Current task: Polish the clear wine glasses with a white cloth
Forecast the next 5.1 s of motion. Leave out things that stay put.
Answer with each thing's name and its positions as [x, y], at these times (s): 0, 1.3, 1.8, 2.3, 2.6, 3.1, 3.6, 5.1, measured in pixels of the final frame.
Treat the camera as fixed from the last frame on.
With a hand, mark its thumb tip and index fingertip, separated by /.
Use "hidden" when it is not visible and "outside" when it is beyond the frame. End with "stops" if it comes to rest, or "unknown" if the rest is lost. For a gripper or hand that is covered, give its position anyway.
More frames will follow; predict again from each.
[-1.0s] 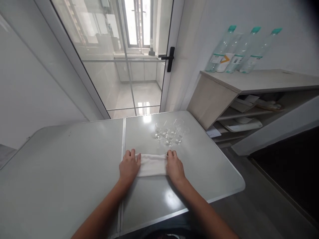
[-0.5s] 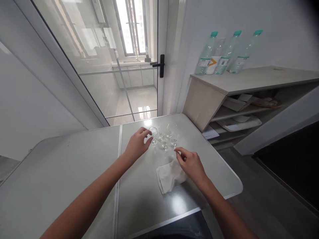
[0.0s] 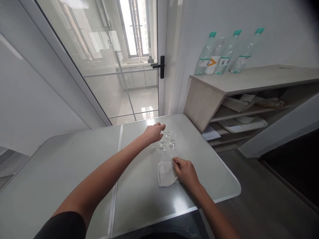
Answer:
clear wine glass: [172, 139] [172, 139] [172, 139] [172, 139] [172, 139] [172, 139] [153, 145] [69, 180]
clear wine glass: [168, 132] [168, 132] [168, 132] [168, 132] [168, 132] [169, 133] [151, 135] [73, 165]
clear wine glass: [154, 139] [88, 160] [75, 165] [65, 180] stops
clear wine glass: [162, 141] [94, 158] [83, 162] stops
left hand: [162, 134]/[163, 131] [81, 155]/[87, 154] [73, 162]/[77, 157] unknown

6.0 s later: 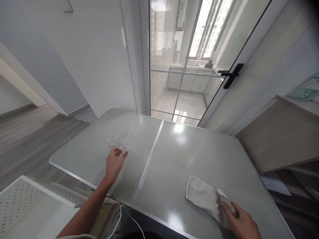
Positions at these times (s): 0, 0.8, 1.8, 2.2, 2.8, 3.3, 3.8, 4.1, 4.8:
white cloth: [207, 199] [188, 158] [182, 159] [181, 156] [183, 156] [186, 156] [183, 157] [184, 155] [181, 157]
clear wine glass: [119, 145] [170, 147] [176, 157] [177, 154] [178, 154] [179, 157] [177, 157] stops
left hand: [127, 151]/[120, 149] [168, 151]/[167, 144] [172, 157]/[175, 151] [173, 157]/[174, 150] [173, 157]/[174, 151] stops
right hand: [221, 201]/[226, 204] [196, 157]/[196, 152] [184, 158]/[184, 145] [187, 153]/[185, 146] [189, 151]/[186, 146] [189, 152]/[187, 149] [187, 153]/[183, 149] [189, 152]/[187, 146] [185, 154]/[181, 149]

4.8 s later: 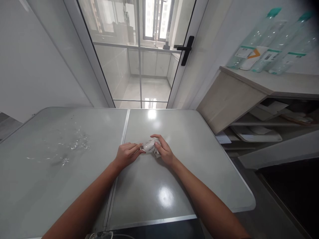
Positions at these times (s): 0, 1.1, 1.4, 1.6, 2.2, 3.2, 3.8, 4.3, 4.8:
white cloth: [153, 147] [153, 147] [157, 145] [158, 143] [156, 144] [151, 141] [153, 142] [153, 151] [145, 144]
clear wine glass: [149, 147] [149, 147] [151, 146] [151, 146] [152, 150] [145, 140] [149, 146] [149, 144] [143, 144]
left hand: [143, 150]/[144, 146] [144, 150]/[144, 147] [144, 150]/[144, 146] [143, 149]/[143, 146] [147, 156]/[145, 152] [141, 146]/[139, 149] [143, 151]/[143, 153] [143, 150]/[142, 147] [136, 148]/[136, 154]
right hand: [155, 142]/[151, 137] [156, 143]/[151, 137] [160, 139]/[157, 137] [162, 137]/[159, 133] [162, 136]/[157, 134] [154, 149]/[151, 136] [149, 155]/[142, 154] [160, 138]/[151, 137] [143, 153]/[135, 145]

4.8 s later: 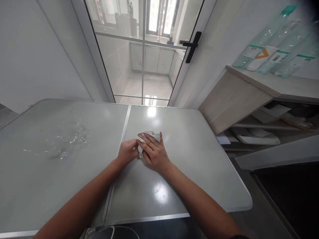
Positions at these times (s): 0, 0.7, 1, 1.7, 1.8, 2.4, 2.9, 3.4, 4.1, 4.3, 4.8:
white cloth: [147, 141] [155, 146] [153, 140] [157, 148] [158, 150] [151, 147] [148, 147] [147, 155] [147, 158] [147, 153] [150, 160]
clear wine glass: [145, 141] [150, 140] [149, 138] [154, 151] [156, 150] [148, 141] [144, 138] [143, 137] [138, 137] [138, 137] [138, 140]
left hand: [137, 145]/[137, 150] [146, 145]/[144, 145] [145, 144]/[141, 147] [149, 155]/[148, 152] [149, 154]/[147, 152] [145, 145]/[147, 146] [145, 144]/[144, 147] [143, 141]/[140, 133] [135, 139]/[138, 129] [136, 141]/[138, 128] [134, 144]/[140, 131]
right hand: [145, 151]/[137, 142] [160, 135]/[155, 135] [154, 144]/[151, 133] [157, 141]/[153, 143] [159, 138]/[153, 140] [151, 144]/[148, 133] [146, 146]/[142, 142] [145, 152]/[141, 147] [143, 154]/[141, 153] [145, 153]/[145, 154] [145, 156]/[144, 157]

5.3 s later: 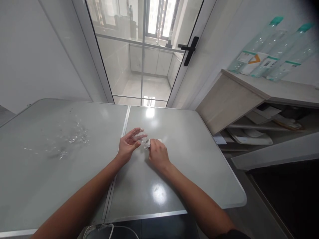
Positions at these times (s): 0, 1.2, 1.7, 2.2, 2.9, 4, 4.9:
white cloth: [149, 145] [147, 157] [147, 155] [150, 160] [147, 156] [146, 148] [143, 154]
left hand: [140, 143]/[139, 129] [137, 142]/[140, 131] [137, 143]/[139, 131] [132, 148]/[138, 132] [133, 146]/[139, 131] [130, 132]/[135, 128] [132, 132]/[139, 131]
right hand: [151, 148]/[149, 148] [143, 153]/[144, 155] [143, 154]/[144, 155] [144, 156]/[144, 158] [142, 154]/[145, 156] [145, 158]/[134, 153] [145, 153]/[144, 153]

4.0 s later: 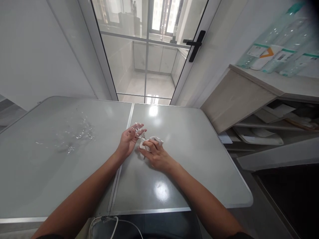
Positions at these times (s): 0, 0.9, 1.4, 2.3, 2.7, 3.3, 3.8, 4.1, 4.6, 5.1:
white cloth: [150, 145] [146, 150] [152, 153] [153, 149] [156, 151] [157, 152] [172, 152] [172, 153] [188, 155] [163, 141]
clear wine glass: [138, 131] [140, 134] [137, 130] [138, 131] [136, 129] [135, 129] [141, 134] [143, 134] [175, 125] [179, 127]
left hand: [134, 129]/[139, 125] [136, 129]/[143, 128] [131, 131]/[137, 123] [131, 130]/[138, 123] [133, 135]/[134, 123] [133, 132]/[129, 120] [145, 140]/[141, 124] [146, 140]/[142, 122] [135, 128]/[135, 122] [126, 127]/[125, 125]
right hand: [148, 154]/[137, 149] [148, 150]/[147, 149] [148, 146]/[149, 144] [150, 145]/[151, 144] [152, 140]/[154, 143] [159, 150]/[150, 139] [154, 158]/[144, 147] [154, 158]/[144, 147] [172, 146]/[172, 134] [165, 140]/[165, 140]

